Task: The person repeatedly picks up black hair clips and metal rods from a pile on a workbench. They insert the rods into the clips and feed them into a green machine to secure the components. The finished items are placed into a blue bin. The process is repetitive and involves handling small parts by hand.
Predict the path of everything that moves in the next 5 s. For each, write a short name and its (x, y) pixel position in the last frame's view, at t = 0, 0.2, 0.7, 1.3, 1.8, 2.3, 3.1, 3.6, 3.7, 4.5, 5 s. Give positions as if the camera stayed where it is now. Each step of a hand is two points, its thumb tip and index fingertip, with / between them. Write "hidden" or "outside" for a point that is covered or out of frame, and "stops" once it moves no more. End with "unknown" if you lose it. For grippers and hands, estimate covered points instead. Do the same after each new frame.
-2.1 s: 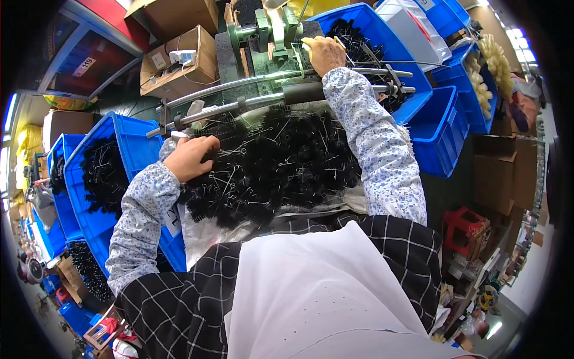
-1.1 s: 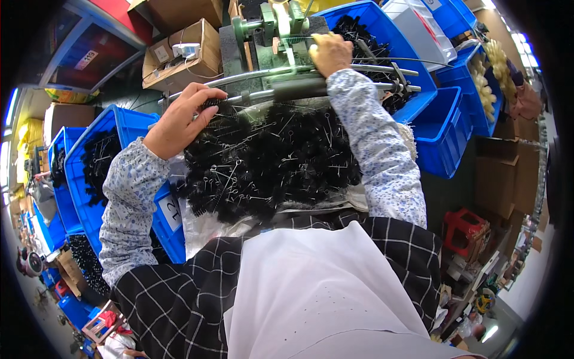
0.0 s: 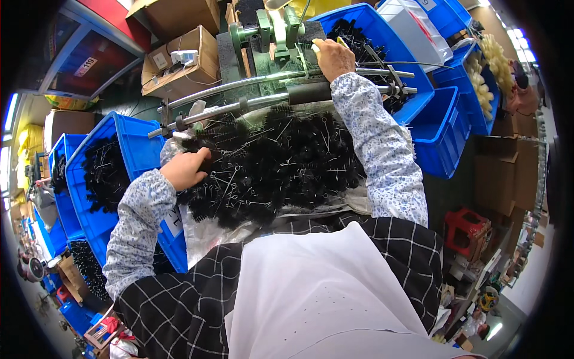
black bristle brush with wire stem: (308, 45) (301, 45) (305, 43) (286, 45) (347, 35) hidden hidden hidden hidden hidden hidden
black bristle brush with wire stem: hidden (211, 161) (195, 127) (207, 116) (232, 109) (297, 48) (303, 41) (278, 47) (280, 48) hidden hidden
black bristle brush with wire stem: hidden hidden hidden hidden hidden hidden (238, 161) (232, 158) (232, 155) (273, 97) (304, 45)
machine slide with black sleeve: (309, 92) (309, 92) (309, 92) (285, 96) (308, 94) (308, 94) (308, 94) (272, 99) (275, 98) (309, 93) (309, 93)
left hand: (203, 172)/(206, 156) (207, 170)/(209, 153) (199, 134)/(202, 119) (203, 124)/(208, 107) (230, 114)/(231, 99) (235, 135)/(233, 120) (233, 169)/(236, 155) (229, 165)/(227, 158) (227, 160)/(225, 153) (264, 112)/(261, 101) (252, 167)/(251, 156)
right hand: (316, 48)/(314, 41) (311, 47)/(309, 41) (316, 50)/(320, 38) (301, 50)/(305, 48) (362, 35)/(356, 30) (305, 56)/(301, 48) (314, 50)/(317, 36) (287, 53)/(291, 47) (291, 52)/(294, 47) (305, 71)/(301, 64) (316, 47)/(310, 39)

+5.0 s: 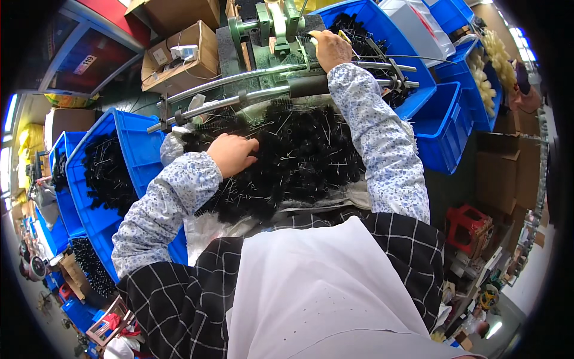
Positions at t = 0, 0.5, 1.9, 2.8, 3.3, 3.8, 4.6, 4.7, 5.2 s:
black bristle brush with wire stem: hidden (252, 147) (254, 105) (302, 79) (303, 80) hidden hidden hidden hidden
left hand: (253, 161)/(252, 150) (254, 156)/(254, 145) (253, 118)/(262, 110) (262, 167)/(266, 141) (248, 172)/(252, 160) (245, 175)/(242, 162) (236, 159)/(243, 147) (244, 151)/(252, 136) (294, 117)/(301, 97)
right hand: (318, 41)/(312, 33) (309, 38)/(307, 31) (363, 24)/(362, 19) (309, 73)/(307, 70) (315, 83)/(313, 82) (306, 136)/(295, 128) (316, 41)/(313, 33) (316, 39)/(311, 32) (311, 38)/(305, 35)

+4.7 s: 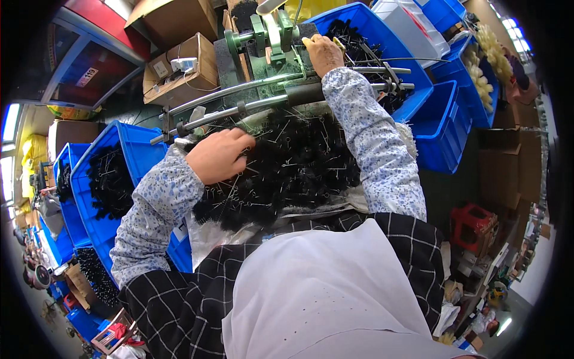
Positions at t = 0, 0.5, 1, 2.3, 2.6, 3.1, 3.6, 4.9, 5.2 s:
black bristle brush with wire stem: (300, 43) (298, 46) (298, 41) (327, 41) hidden hidden hidden hidden hidden
black bristle brush with wire stem: hidden hidden hidden (282, 101) (297, 76) (287, 64) (299, 47) (307, 47) hidden
black bristle brush with wire stem: hidden hidden hidden hidden hidden hidden hidden (271, 116) (282, 102)
left hand: (244, 160)/(251, 145) (293, 125)/(298, 105) (292, 127)/(284, 114) (273, 121)/(289, 97) (283, 98)/(291, 67) (266, 109)/(267, 90) (271, 133)/(278, 118) (262, 122)/(273, 111) (277, 110)/(283, 100)
right hand: (310, 47)/(305, 41) (306, 47)/(300, 44) (309, 51)/(308, 38) (340, 37)/(335, 35) (301, 87)/(299, 71) (300, 68)/(296, 62) (310, 49)/(305, 43) (318, 46)/(318, 44) (349, 31)/(348, 26)

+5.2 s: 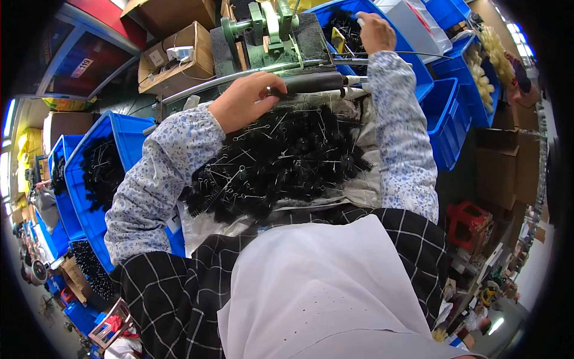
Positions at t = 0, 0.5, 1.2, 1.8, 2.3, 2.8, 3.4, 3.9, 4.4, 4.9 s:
black bristle brush with wire stem: (277, 92) (301, 39) (295, 34) (271, 42) (305, 34) hidden hidden hidden hidden hidden
black bristle brush with wire stem: hidden hidden (255, 145) (240, 121) (262, 110) (272, 68) (294, 37) (298, 36) (278, 39) (328, 29)
black bristle brush with wire stem: hidden hidden hidden hidden hidden hidden hidden (239, 126) (240, 100) (257, 98)
machine slide with black sleeve: (313, 83) (313, 83) (313, 83) (268, 89) (299, 84) (299, 84) (299, 84) (299, 84) (277, 88) (299, 85)
left hand: (272, 100)/(279, 90) (259, 132)/(263, 117) (244, 153)/(249, 141) (237, 133)/(244, 120) (252, 116)/(257, 104) (266, 98)/(264, 80) (262, 149)/(261, 131) (244, 135)/(239, 129) (242, 111)/(238, 99) (257, 108)/(261, 95)
right hand: (348, 22)/(347, 16) (310, 44)/(305, 41) (307, 41)/(308, 30) (283, 45)/(286, 42) (328, 30)/(323, 28) (289, 67)/(284, 56) (306, 39)/(300, 33) (311, 44)/(315, 33) (291, 44)/(294, 40) (343, 26)/(337, 24)

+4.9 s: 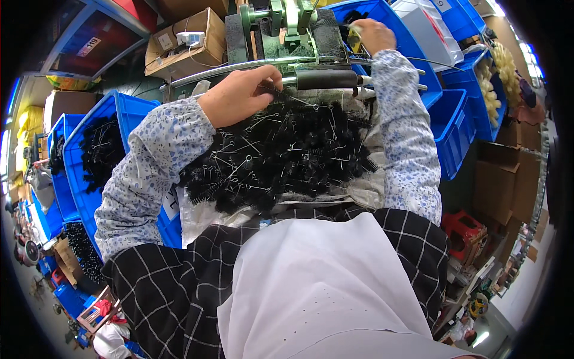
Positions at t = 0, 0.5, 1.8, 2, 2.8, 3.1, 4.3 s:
black bristle brush with wire stem: (271, 88) (306, 40) (285, 33) (298, 31) hidden hidden hidden
black bristle brush with wire stem: hidden hidden (242, 101) (243, 93) (281, 65) (316, 33) (298, 31)
machine slide with black sleeve: (326, 79) (326, 79) (277, 82) (301, 81) (339, 78) (339, 78) (296, 81)
left hand: (271, 98)/(276, 85) (247, 108)/(253, 94) (247, 106)/(244, 97) (237, 97)/(240, 86) (271, 78)/(267, 64) (221, 131)/(224, 117) (228, 94)/(230, 83)
right hand: (360, 26)/(355, 23) (311, 48)/(312, 44) (298, 38)/(301, 35) (316, 37)/(320, 33) (292, 71)/(291, 63) (325, 36)/(323, 30) (311, 38)/(315, 33)

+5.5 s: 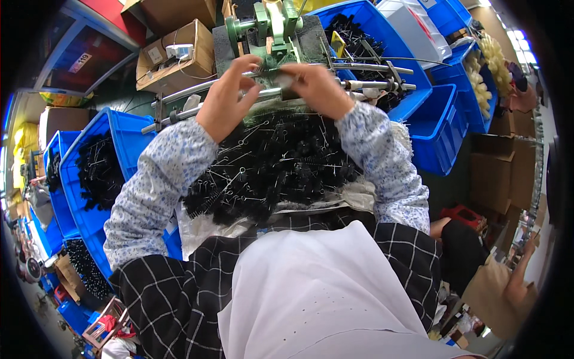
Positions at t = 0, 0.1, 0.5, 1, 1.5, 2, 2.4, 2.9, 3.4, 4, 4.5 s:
black bristle brush with wire stem: (267, 71) (302, 39) (301, 38) (299, 35) (299, 39) (287, 39) (319, 37) hidden hidden hidden hidden
black bristle brush with wire stem: hidden hidden hidden hidden (224, 113) (224, 90) (245, 91) (282, 67) (304, 40) (302, 39) (307, 36)
black bristle brush with wire stem: hidden hidden hidden hidden hidden hidden hidden hidden hidden (224, 123) (215, 108)
machine slide with black sleeve: (301, 88) (303, 88) (303, 88) (303, 88) (297, 89) (287, 90) (307, 88) stops
left hand: (258, 92)/(257, 77) (248, 120)/(260, 107) (233, 132)/(244, 122) (232, 130)/(233, 123) (232, 121)/(225, 102) (224, 94)/(228, 78) (238, 98)/(240, 85) (253, 100)/(258, 80) (221, 130)/(229, 122) (222, 130)/(227, 110) (218, 115)/(221, 97)
right hand: (286, 73)/(282, 64) (316, 43)/(312, 40) (315, 41)/(315, 42) (311, 40)/(309, 35) (310, 44)/(313, 41) (300, 45)/(303, 43) (336, 31)/(330, 29) (295, 65)/(291, 60) (317, 43)/(312, 35) (314, 42)/(309, 36) (317, 46)/(321, 33)

